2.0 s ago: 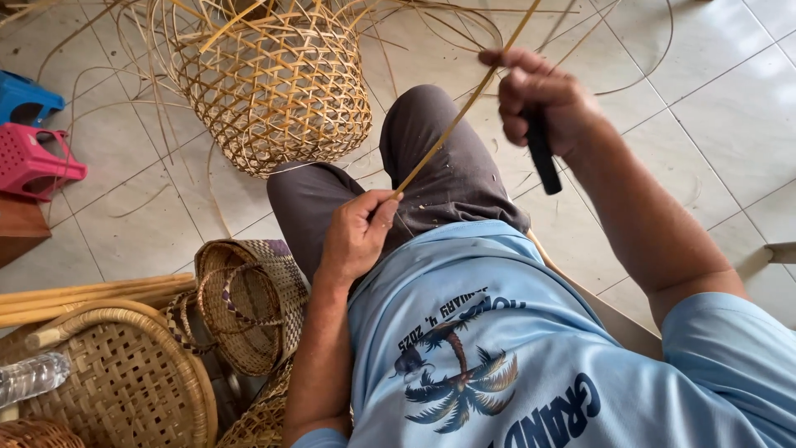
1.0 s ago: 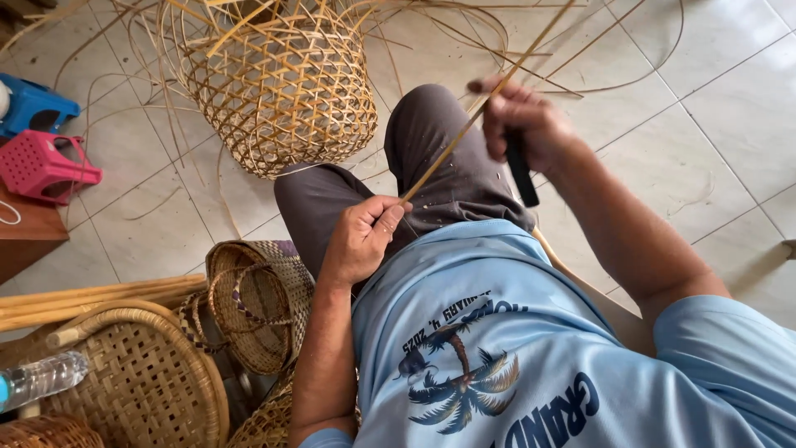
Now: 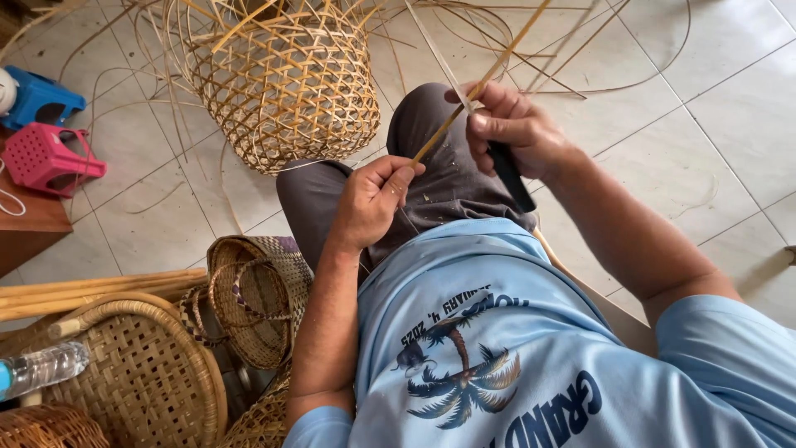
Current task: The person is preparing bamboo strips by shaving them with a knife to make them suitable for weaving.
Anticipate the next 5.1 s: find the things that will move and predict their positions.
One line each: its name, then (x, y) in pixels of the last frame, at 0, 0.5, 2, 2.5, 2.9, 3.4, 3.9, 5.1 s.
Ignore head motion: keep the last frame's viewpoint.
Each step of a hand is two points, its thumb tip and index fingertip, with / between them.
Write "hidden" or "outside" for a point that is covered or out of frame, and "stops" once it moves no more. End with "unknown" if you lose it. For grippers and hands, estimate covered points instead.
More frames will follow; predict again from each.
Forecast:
black-handled knife: (475, 112) (506, 128) (449, 148) (444, 196) (433, 231) (433, 274) (423, 264) (464, 145)
long bamboo strip: (473, 97) (438, 98) (500, 124) (501, 149) (495, 169) (435, 168) (438, 168) (465, 123)
left hand: (410, 172)/(422, 174) (370, 192)/(381, 197) (410, 155)/(411, 156) (420, 166)/(422, 177) (406, 117)/(399, 124) unknown
right hand: (481, 112)/(458, 92) (483, 86)/(456, 58) (452, 127)/(421, 142) (438, 182)/(440, 210) (429, 219)/(441, 244) (427, 256)/(456, 266) (419, 246)/(445, 257) (438, 164)/(438, 163)

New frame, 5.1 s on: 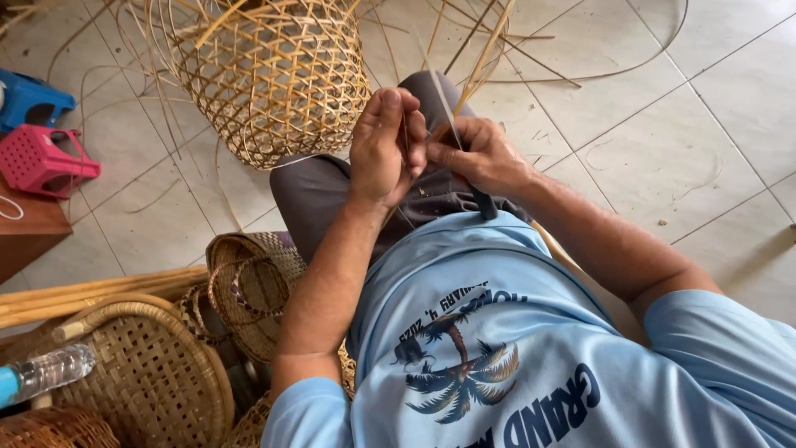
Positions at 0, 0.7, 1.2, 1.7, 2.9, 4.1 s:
black-handled knife: (455, 134) (441, 164) (531, 139) (608, 84) (496, 122) (411, 169)
long bamboo strip: (455, 112) (448, 139) (483, 164) (510, 161) (423, 147) (405, 166)
left hand: (389, 95)/(411, 106) (180, 19)/(221, 42) unknown
right hand: (429, 155)/(429, 154) (426, 187)/(432, 193) (487, 181)/(488, 191) (573, 97)/(573, 110) (466, 163)/(458, 158) (397, 198)/(403, 204)

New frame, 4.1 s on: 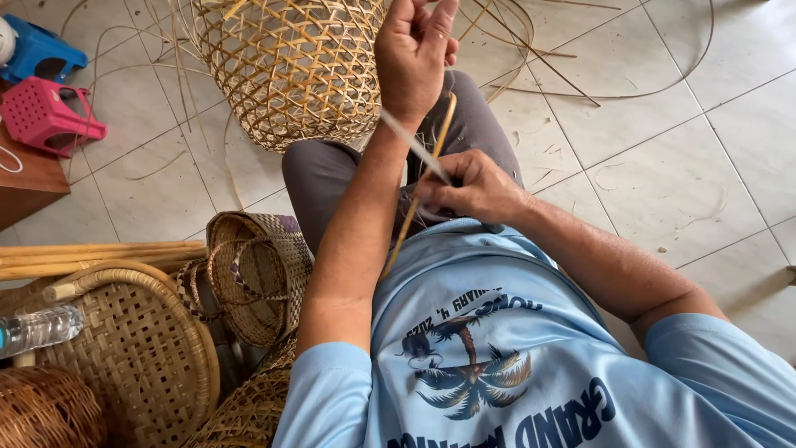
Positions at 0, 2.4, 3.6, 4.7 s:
black-handled knife: (435, 168) (588, 184) (473, 111) hidden
long bamboo strip: (430, 164) (539, 233) (503, 178) hidden
right hand: (419, 196)/(422, 202) (581, 186)/(578, 190) (459, 137)/(448, 97) unknown

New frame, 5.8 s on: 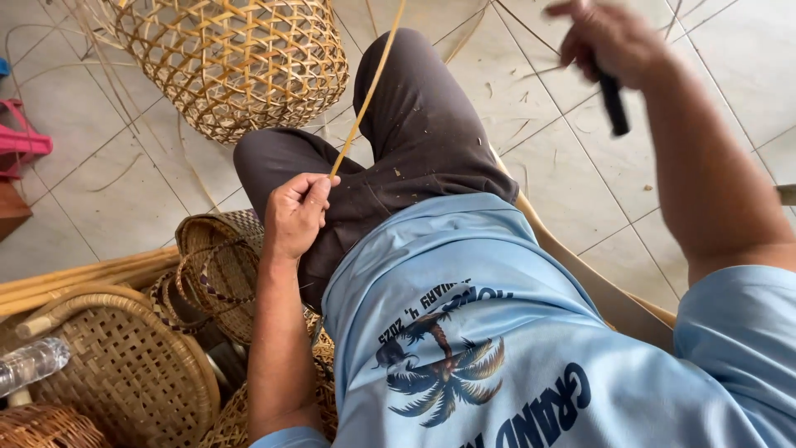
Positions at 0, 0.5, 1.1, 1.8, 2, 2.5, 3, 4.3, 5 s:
black-handled knife: (607, 87) (480, 115) (458, 101) (520, 67) (469, 83) (486, 50) (433, 113) (419, 151) (459, 77)
long bamboo strip: (369, 97) (415, 91) (425, 78) (437, 68) (448, 59) (385, 80) (410, 101) (429, 103) (417, 93)
left hand: (326, 182)/(336, 190) (371, 139)/(379, 154) (388, 121)/(395, 137) (388, 117)/(397, 132) (410, 93)/(420, 106) (306, 177)/(310, 179) (370, 172)/(379, 189) (376, 178)/(387, 194) (364, 181)/(374, 198)
right hand: (578, 10)/(564, 47) (487, 112)/(472, 112) (476, 90)/(466, 75) (515, 46)/(493, 66) (486, 59)/(446, 71) (485, 7)/(451, 13) (423, 98)/(405, 86) (415, 159)/(402, 132) (457, 91)/(445, 69)

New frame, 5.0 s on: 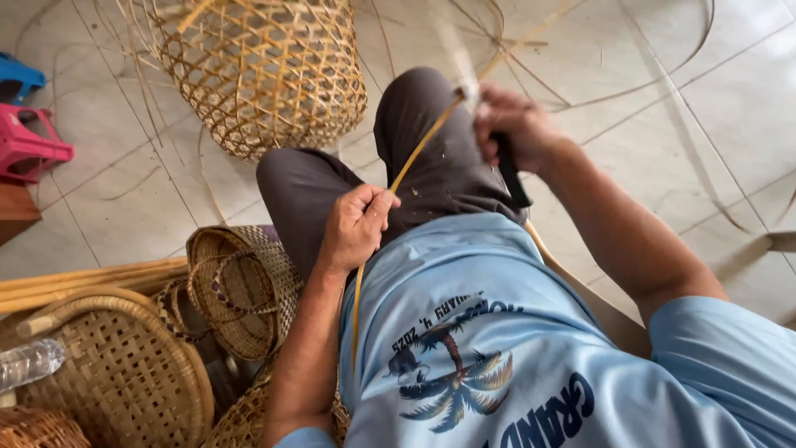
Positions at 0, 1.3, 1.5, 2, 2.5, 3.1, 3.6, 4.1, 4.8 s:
black-handled knife: (479, 109) (458, 148) (475, 99) (505, 66) (483, 105) (460, 147) (450, 125) (430, 180) (464, 123)
long bamboo strip: (442, 121) (451, 130) (442, 119) (415, 114) (419, 114) (425, 125) (416, 108) (424, 121) (451, 123)
left hand: (389, 196)/(396, 213) (401, 188)/(410, 203) (397, 203)/(402, 189) (364, 210)/(368, 215) (379, 172)/(389, 179) (399, 163)/(409, 164) (390, 158)/(404, 159) (392, 184)/(409, 181) (420, 192)/(435, 188)
right hand: (477, 122)/(466, 102) (463, 158)/(443, 138) (480, 110)/(462, 91) (492, 66)/(485, 59) (480, 107)/(475, 92) (472, 145)/(467, 141) (458, 146)/(448, 128) (451, 176)/(434, 146) (473, 151)/(463, 133)

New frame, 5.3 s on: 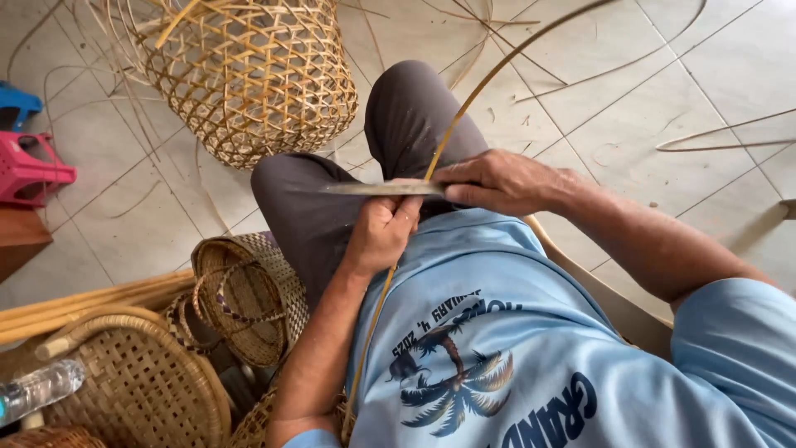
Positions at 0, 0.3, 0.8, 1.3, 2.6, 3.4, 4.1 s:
black-handled knife: (433, 189) (449, 145) (474, 109) (498, 53) (416, 165) (414, 142) (398, 166)
long bamboo strip: (454, 122) (448, 114) (444, 128) (429, 119) (414, 136) (424, 113) (414, 128)
left hand: (416, 191)/(428, 189) (415, 188)/(429, 182) (420, 191)/(430, 187) (403, 217)/(408, 191) (386, 218)/(400, 226) (414, 149)/(418, 161) (409, 165)/(411, 170)
right hand: (450, 172)/(438, 166) (463, 145)/(447, 132) (472, 119)/(468, 128) (500, 46)/(475, 48) (435, 158)/(406, 138) (427, 156)/(403, 125) (415, 177)/(389, 145)

